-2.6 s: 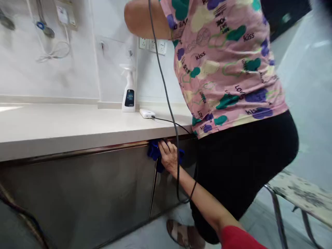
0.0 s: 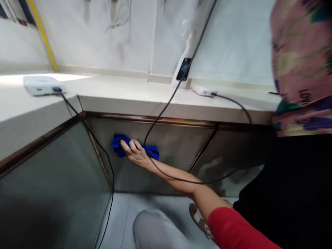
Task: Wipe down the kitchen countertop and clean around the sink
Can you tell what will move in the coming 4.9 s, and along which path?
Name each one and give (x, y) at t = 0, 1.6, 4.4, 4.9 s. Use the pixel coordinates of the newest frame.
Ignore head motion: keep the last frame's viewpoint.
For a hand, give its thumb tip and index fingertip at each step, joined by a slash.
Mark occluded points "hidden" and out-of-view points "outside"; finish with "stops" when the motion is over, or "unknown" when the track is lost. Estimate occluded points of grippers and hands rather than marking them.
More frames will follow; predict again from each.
blue cleaning cloth: (127, 147) (145, 98) hidden hidden
right hand: (129, 152)/(119, 147) (115, 86)/(121, 64) unknown

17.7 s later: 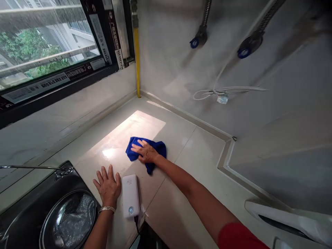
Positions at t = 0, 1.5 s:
blue cleaning cloth: (147, 151) (120, 146)
right hand: (140, 156)/(132, 149) (110, 150)/(106, 143)

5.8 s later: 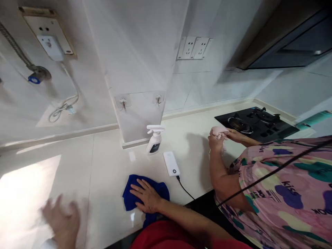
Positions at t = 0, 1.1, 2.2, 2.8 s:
blue cleaning cloth: (147, 196) (135, 212) (131, 215) (151, 194)
left hand: (78, 197)/(65, 185) (108, 189)/(103, 180) (111, 192)/(107, 182) (101, 183)/(100, 177)
right hand: (135, 204)/(130, 189) (132, 232)/(119, 230) (130, 231)/(125, 243) (147, 203)/(135, 192)

